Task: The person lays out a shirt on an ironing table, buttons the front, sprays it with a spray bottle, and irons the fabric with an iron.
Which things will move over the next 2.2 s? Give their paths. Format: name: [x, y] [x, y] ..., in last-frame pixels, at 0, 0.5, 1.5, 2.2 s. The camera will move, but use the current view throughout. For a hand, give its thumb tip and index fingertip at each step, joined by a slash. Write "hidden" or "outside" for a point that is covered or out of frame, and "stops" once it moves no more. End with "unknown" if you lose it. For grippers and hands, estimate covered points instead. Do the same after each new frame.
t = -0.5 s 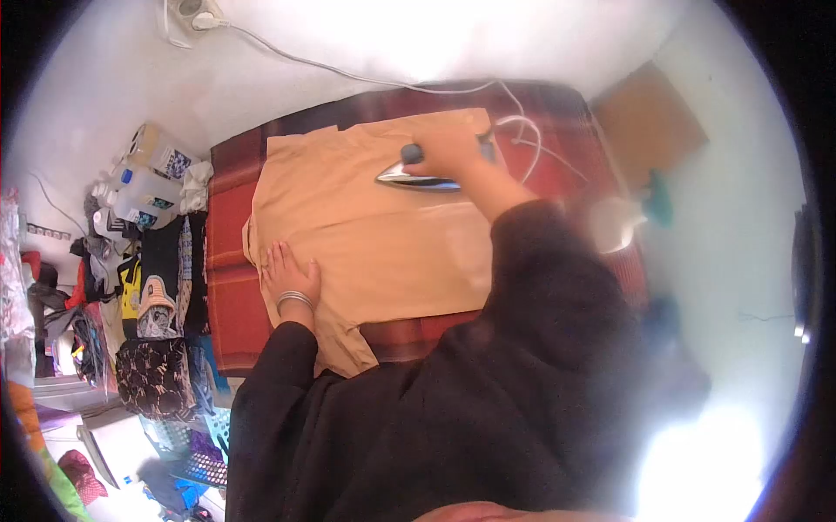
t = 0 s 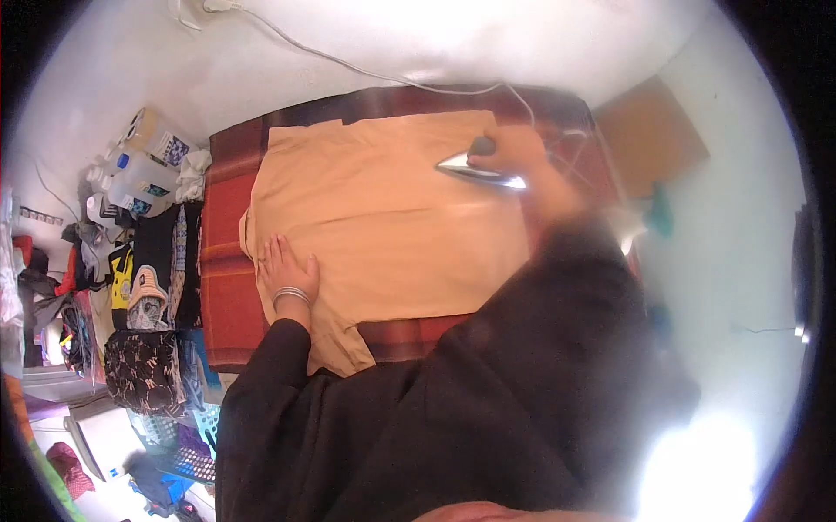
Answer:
clothes iron: [486, 168] [456, 136] [442, 138] [426, 125]
right hand: [477, 157]/[493, 140] [447, 123]/[466, 111] [429, 125]/[449, 113] [417, 114]/[433, 97]

